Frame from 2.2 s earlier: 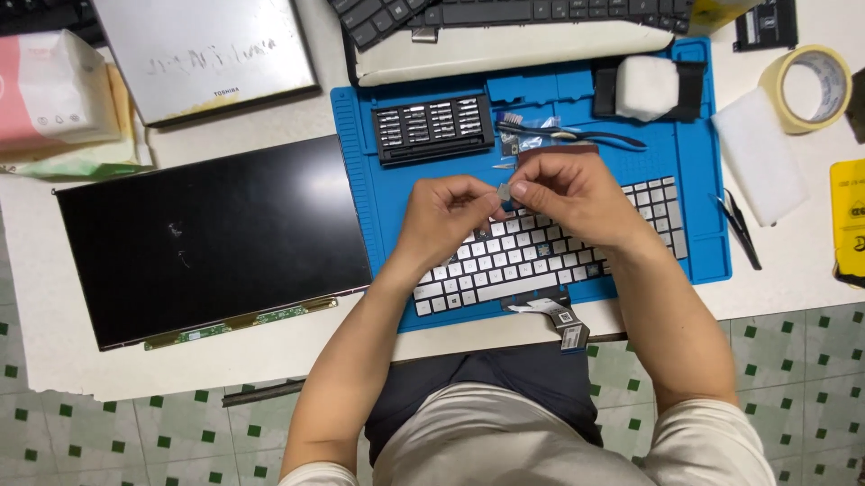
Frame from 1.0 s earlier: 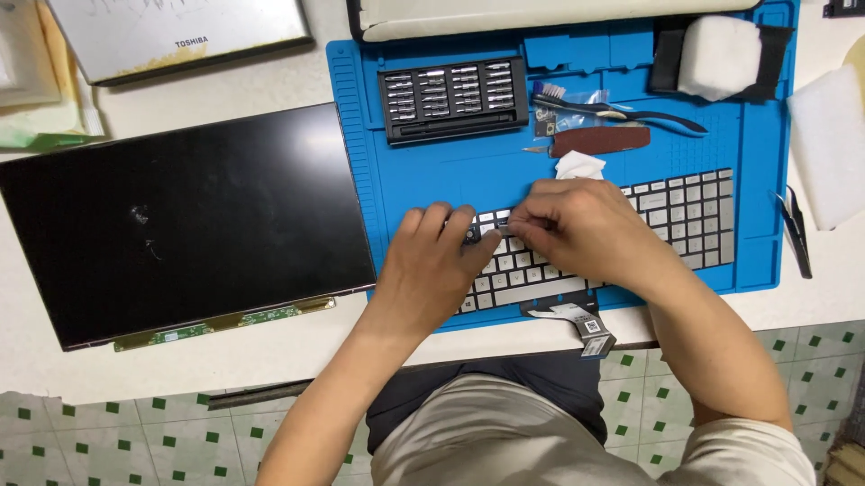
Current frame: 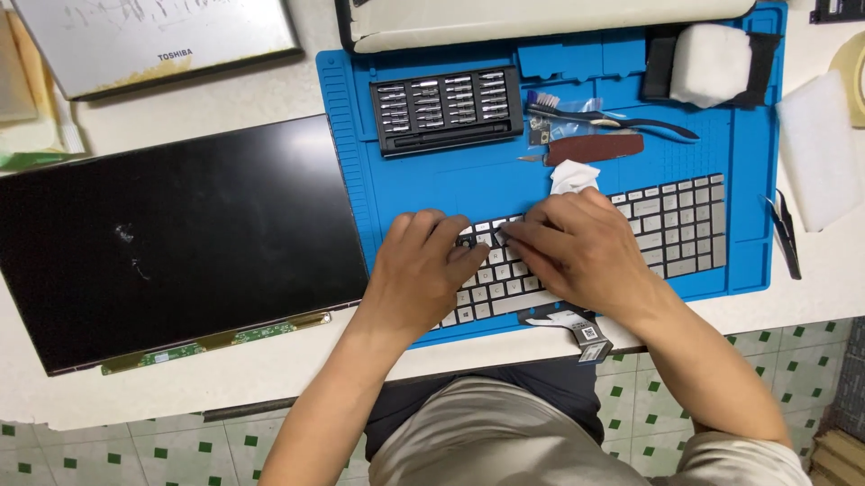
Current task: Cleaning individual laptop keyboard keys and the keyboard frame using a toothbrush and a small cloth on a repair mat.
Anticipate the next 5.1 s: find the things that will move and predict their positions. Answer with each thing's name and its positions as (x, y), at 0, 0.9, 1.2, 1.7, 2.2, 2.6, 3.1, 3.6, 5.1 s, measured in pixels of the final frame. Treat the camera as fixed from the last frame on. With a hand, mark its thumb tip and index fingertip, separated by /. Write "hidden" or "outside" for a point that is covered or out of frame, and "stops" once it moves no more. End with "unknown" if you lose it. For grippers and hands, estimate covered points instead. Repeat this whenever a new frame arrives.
black tweezers: (785, 232) (785, 232) (785, 232) (785, 232) (785, 232) (785, 232) (785, 232) (785, 232) (809, 224)
left hand: (467, 243)/(480, 250) (462, 241)/(483, 246) (461, 240)/(482, 246) (463, 236)/(491, 244) (462, 237)/(489, 248) (459, 245)/(489, 232) (480, 252)/(493, 242) (484, 234)/(492, 228) (449, 164)/(449, 178)
right hand: (512, 237)/(507, 231) (510, 237)/(506, 232) (502, 237)/(503, 234) (514, 241)/(512, 239) (510, 241)/(508, 239) (525, 237)/(521, 236) (514, 242)/(511, 236) (510, 237)/(509, 229) (800, 230)/(811, 204)

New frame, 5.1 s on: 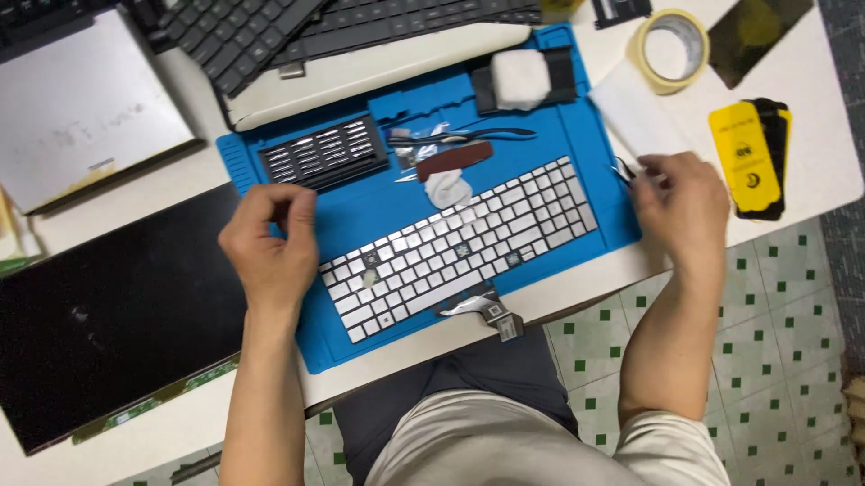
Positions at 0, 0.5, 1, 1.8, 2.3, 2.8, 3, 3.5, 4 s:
black tweezers: (629, 174) (605, 184) (523, 186) (520, 163) (530, 149) stops
dark-handled toothbrush: (462, 136) (462, 136) (462, 136) (476, 135) (464, 115) (447, 122) stops
black screwdriver bit case: (324, 155) (324, 155) (324, 155) (324, 155) (324, 155) (330, 156) (332, 154) (225, 175) (325, 170)
white square foam pad: (520, 78) (520, 78) (520, 78) (520, 78) (520, 78) (520, 78) (512, 77) (681, 7) (520, 108)
left hand: (304, 190)/(310, 201) (276, 191)/(283, 193) (310, 186)/(319, 186) (417, 152)/(434, 134) (418, 116)/(422, 112) (327, 198)/(286, 141) (336, 187)/(307, 134) (238, 215)/(192, 151) (343, 214)/(308, 150)
right hand: (640, 182)/(642, 160) (615, 191)/(615, 179) (531, 184)/(530, 186) (526, 162)/(522, 154) (545, 153)/(540, 148) (548, 117)/(538, 82) (509, 112)/(505, 59) (707, 24)/(712, 5) (550, 71)/(536, 69)

